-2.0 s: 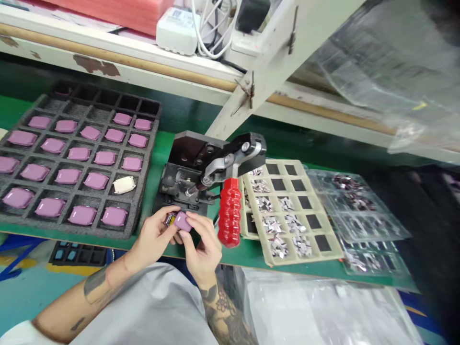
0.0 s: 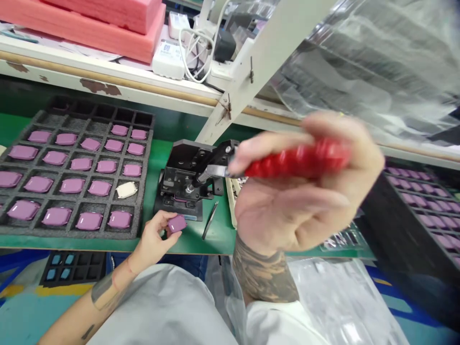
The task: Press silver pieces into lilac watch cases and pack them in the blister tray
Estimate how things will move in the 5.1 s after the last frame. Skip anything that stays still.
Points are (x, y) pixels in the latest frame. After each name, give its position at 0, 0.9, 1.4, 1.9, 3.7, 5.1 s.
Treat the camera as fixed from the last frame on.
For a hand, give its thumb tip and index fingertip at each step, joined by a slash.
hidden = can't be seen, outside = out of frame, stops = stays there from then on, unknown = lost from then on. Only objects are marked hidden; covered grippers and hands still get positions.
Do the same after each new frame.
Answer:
red press lever handle: (298, 161) (288, 98) stops
black tweezers: (210, 219) (210, 219) (210, 219) (210, 219) (222, 231) (202, 223)
lilac watch case: (176, 224) (180, 221) (179, 209) (179, 196) hidden hidden
lilac watch case: hidden (187, 205) (214, 221) (122, 218) (102, 128) (102, 128)
lilac watch case: hidden hidden hidden hidden (140, 242) (178, 220)
left hand: (181, 231)/(177, 218) (176, 229)/(182, 211) (182, 217)/(190, 202) (127, 220)/(130, 211) (139, 239)/(139, 216) (181, 223)/(179, 208)
right hand: (288, 184)/(261, 118) (189, 211)/(184, 200) (215, 229)/(216, 211) (272, 182)/(280, 131) (219, 227)/(215, 219) (206, 223)/(204, 220)

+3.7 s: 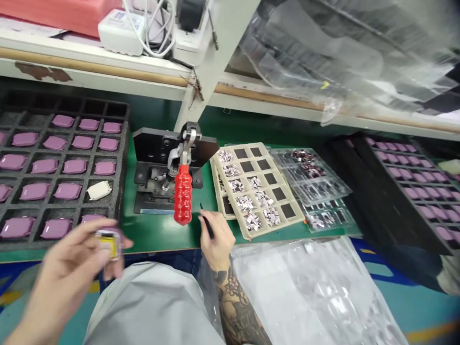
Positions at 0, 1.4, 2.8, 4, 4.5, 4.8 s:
black tweezers: (207, 222) (187, 216) (246, 172) hidden (192, 208) (192, 208)
lilac watch case: (108, 244) (159, 215) (161, 223) stops
left hand: (106, 241)/(109, 216) (160, 219)/(161, 202) (165, 226)/(166, 223) (163, 227)/(167, 224) (163, 229)/(157, 218) (164, 227)/(155, 210)
right hand: (202, 219)/(197, 212) (188, 216)/(187, 213) (238, 172)/(230, 167) (178, 232)/(179, 212) (323, 262)/(317, 256) (310, 248)/(319, 248)

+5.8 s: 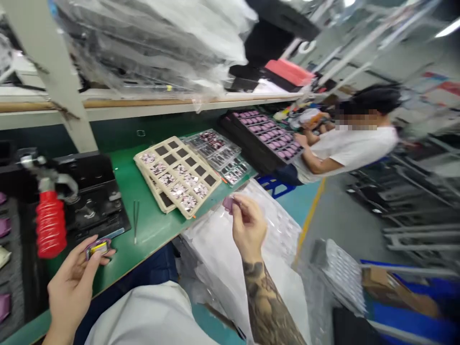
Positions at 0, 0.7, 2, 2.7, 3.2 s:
red press lever handle: (50, 224) (50, 224) (69, 179) (44, 89) (44, 89)
lilac watch case: hidden hidden hidden (89, 220) (128, 216)
lilac watch case: (98, 249) (92, 246) (88, 250) (94, 268) hidden
lilac watch back cover: (229, 204) (93, 245) hidden hidden hidden
left hand: (103, 249)/(97, 235) (89, 249)/(94, 235) (93, 250)/(92, 240) (98, 273)/(93, 257) (94, 228)/(103, 216)
right hand: (234, 205)/(230, 198) (99, 250)/(90, 236) outside (99, 221)/(89, 221) (137, 222)/(129, 208)

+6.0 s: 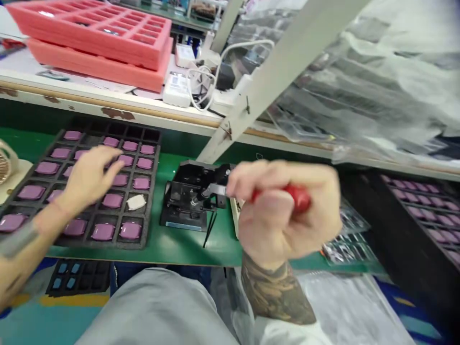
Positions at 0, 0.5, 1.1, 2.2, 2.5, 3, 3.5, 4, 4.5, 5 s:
lilac watch case: hidden hidden (188, 246) (197, 251) (199, 244) (198, 245) (204, 243) (205, 246) (206, 245) (202, 242)
left hand: (121, 165)/(124, 157) (184, 276)/(191, 270) (189, 242)/(190, 233) (200, 252)/(197, 248) (201, 244)/(198, 243) (199, 249)/(194, 241) (210, 247)/(200, 241) (210, 248)/(201, 239) (209, 248)/(204, 243) (205, 241)/(202, 238)

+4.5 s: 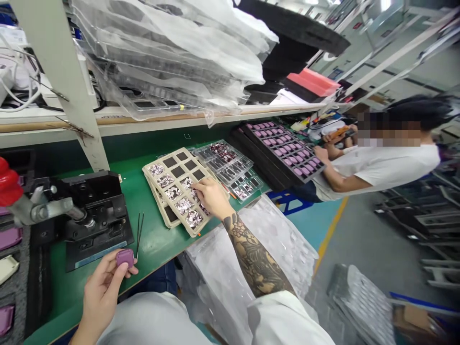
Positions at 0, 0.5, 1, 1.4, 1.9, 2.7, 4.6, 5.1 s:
black foam tray of lilac cases: (18, 268) (18, 268) (18, 268) (18, 268) (18, 268) (18, 268) hidden outside
lilac watch case: (125, 258) (120, 257) (115, 252) (108, 263) (97, 271) (60, 312) hidden outside
left hand: (126, 261)/(127, 255) (119, 256)/(122, 252) (115, 251)/(120, 249) (112, 263)/(116, 258) (99, 272)/(104, 261) (48, 318)/(69, 284) unknown
right hand: (196, 189)/(189, 188) (198, 189)/(193, 187) (194, 194)/(193, 190) (121, 256)/(115, 257) (111, 265)/(103, 264) (62, 314)/(66, 303) outside/(60, 338) unknown

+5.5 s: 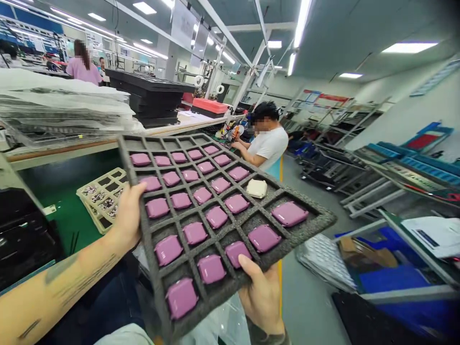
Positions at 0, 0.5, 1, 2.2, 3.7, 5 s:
black tweezers: (85, 240) (85, 240) (85, 240) (85, 240) (71, 244) hidden
black foam tray of lilac cases: (205, 206) (203, 161) (198, 148) hidden hidden (128, 149)
lilac watch case: (140, 159) (172, 148) hidden hidden hidden hidden
lilac watch case: (179, 156) (188, 145) hidden hidden hidden hidden
lilac watch case: (162, 160) (181, 148) hidden hidden hidden hidden
left hand: (155, 180)/(158, 179) (189, 165)/(188, 167) (195, 160)/(192, 160) outside (27, 261)/(30, 265) (27, 270)/(22, 266)
right hand: (238, 252)/(250, 233) (226, 178)/(235, 171) (209, 171)/(224, 172) (77, 242)/(74, 237) (55, 247)/(49, 246) (90, 214)/(80, 212)

